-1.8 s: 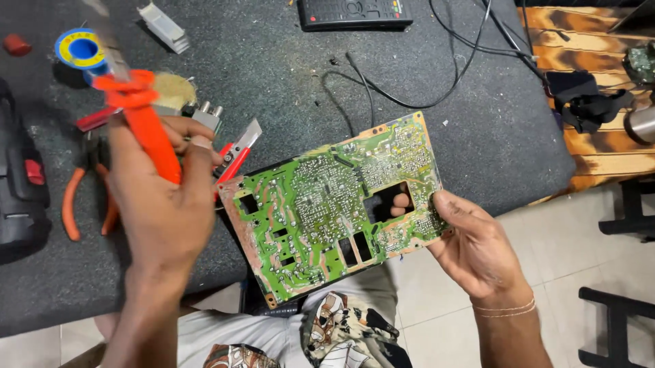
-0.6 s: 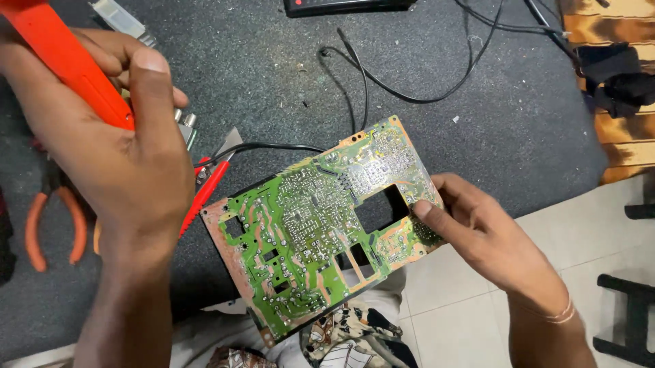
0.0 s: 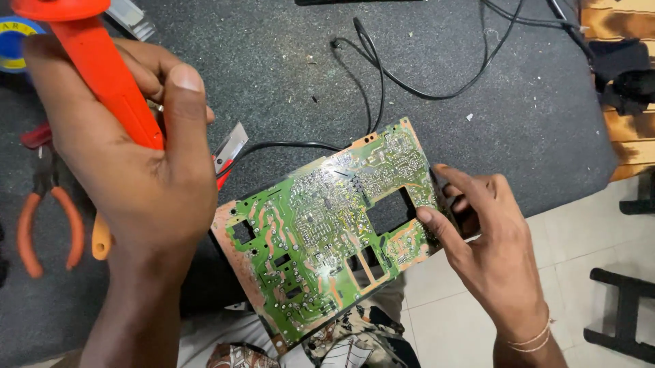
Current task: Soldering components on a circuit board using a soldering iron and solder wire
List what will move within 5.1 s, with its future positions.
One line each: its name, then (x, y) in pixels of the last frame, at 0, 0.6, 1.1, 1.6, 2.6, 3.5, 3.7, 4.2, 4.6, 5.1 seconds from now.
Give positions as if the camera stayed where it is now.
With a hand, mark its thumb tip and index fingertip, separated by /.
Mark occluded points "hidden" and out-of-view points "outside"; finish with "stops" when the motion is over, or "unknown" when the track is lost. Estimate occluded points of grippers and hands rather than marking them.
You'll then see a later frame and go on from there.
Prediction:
orange-handled soldering iron: (87, 46) (116, 50) (141, 144) (50, 281) (80, 270) (86, 262) (154, 239) (124, 153) (294, 232) (331, 228)
large green circuit board with cutouts: (327, 230) (332, 227) (347, 233) (345, 239) stops
blue solder wire spool: (12, 46) (12, 46) (12, 46) (12, 46) (23, 62) (527, 4) (544, 129) (510, 200) (492, 198) (485, 196)
left hand: (178, 65)/(134, 75) (185, 75)/(146, 78) (159, 206)/(166, 183) (86, 290)/(77, 255) (115, 278)/(88, 250) (126, 265)/(121, 253) (212, 234)/(151, 232) (186, 164)/(129, 180) (291, 250)/(276, 235) (339, 241)/(317, 226)
right hand: (423, 214)/(438, 171) (421, 216)/(417, 195) (404, 220)/(404, 198) (241, 211)/(238, 200) outside/(33, 33) (570, 4)/(594, 7) (574, 111)/(562, 112) (498, 206)/(500, 179) (463, 205)/(476, 186) (462, 187)/(469, 172)

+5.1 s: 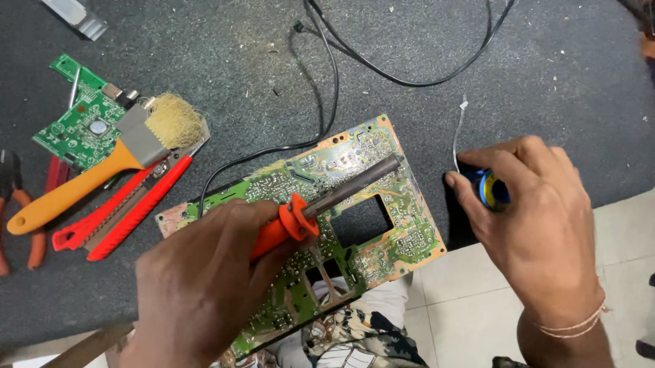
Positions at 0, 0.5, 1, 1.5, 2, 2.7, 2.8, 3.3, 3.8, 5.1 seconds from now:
orange-handled soldering iron: (290, 222) (290, 219) (291, 229) (294, 232) (301, 235) (307, 235) (307, 235) (310, 237) (313, 237) (321, 242)
blue solder wire spool: (487, 188) (476, 166) (486, 187) (483, 182) (492, 184) (491, 185) (491, 185) (492, 184) (493, 185) (497, 187)
left hand: (297, 237)/(274, 219) (267, 216)/(274, 202) (288, 242)/(274, 218) (293, 248)/(280, 225) (298, 248)/(284, 228) (304, 247)/(291, 227) (304, 248)/(291, 227) (307, 248)/(295, 228) (311, 246)/(297, 226) (320, 249)/(305, 233)
right hand: (455, 177)/(464, 160) (467, 185)/(457, 176) (443, 194)/(436, 193) (455, 194)/(446, 200) (457, 195)/(458, 201) (457, 197)/(455, 201) (458, 196)/(456, 200) (460, 193)/(459, 197) (457, 193)/(460, 199) (464, 190)/(462, 200)

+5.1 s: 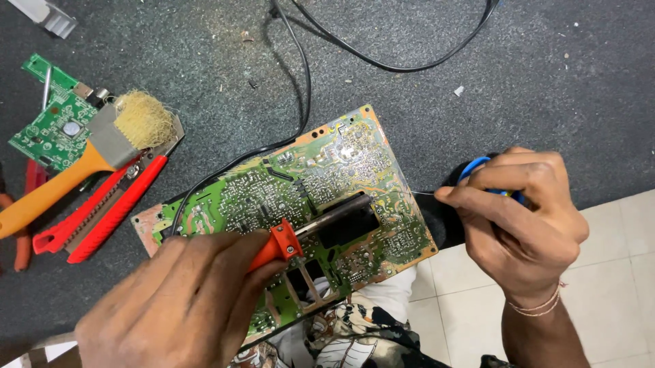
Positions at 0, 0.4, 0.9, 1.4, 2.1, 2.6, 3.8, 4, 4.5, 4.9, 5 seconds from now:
right hand: (448, 181)/(445, 192) (452, 184)/(441, 191) (452, 185)/(443, 194) (453, 185)/(440, 193) (455, 185)/(437, 191) (453, 184)/(442, 194) (455, 185)/(438, 192) (453, 185)/(438, 193) (449, 188)/(433, 193) stops

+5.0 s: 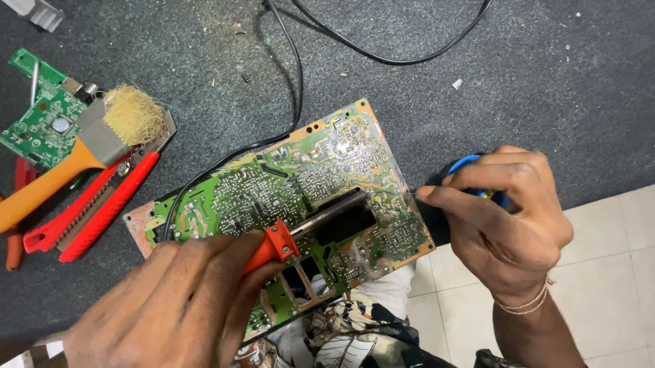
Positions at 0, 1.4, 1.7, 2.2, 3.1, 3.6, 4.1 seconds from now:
right hand: (447, 190)/(427, 190) (441, 191)/(419, 193) (439, 194)/(418, 194) (442, 192)/(420, 193) (433, 191)/(416, 192) (434, 193)/(413, 193) (439, 193)/(413, 195)

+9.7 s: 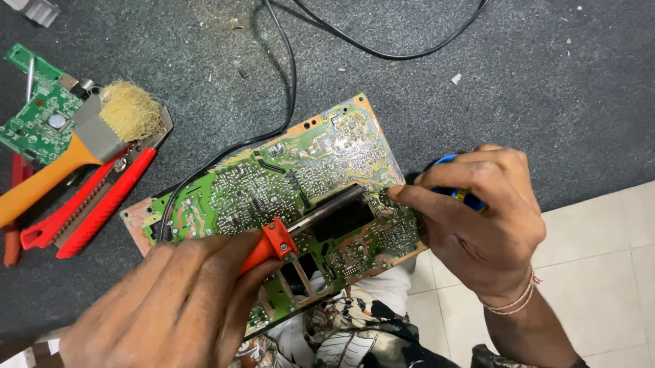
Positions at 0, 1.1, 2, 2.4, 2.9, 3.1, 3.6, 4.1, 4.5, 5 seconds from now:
orange-handled soldering iron: (275, 240) (276, 242) (274, 244) (263, 245) (225, 257) (242, 266) (217, 252) (57, 296) (122, 296) (117, 310)
blue solder wire spool: (455, 180) (454, 180) (456, 182) (456, 185) (455, 186) (453, 187) (461, 194) (448, 171) (442, 173) (454, 189)
left hand: (274, 252)/(264, 233) (275, 248)/(261, 234) (275, 253)/(262, 235) (263, 253)/(243, 239) (211, 275)/(203, 237) (236, 268)/(226, 252) (220, 275)/(191, 235) (150, 278)/(105, 289) (220, 279)/(154, 281) (209, 281)/(148, 295)
right hand: (420, 185)/(396, 193) (408, 180)/(392, 191) (405, 179)/(394, 190) (406, 180)/(392, 190) (425, 174)/(426, 173) (428, 180)/(430, 177) (428, 173)/(432, 175) (421, 143)/(440, 111) (414, 186)/(447, 129) (450, 205)/(482, 179)

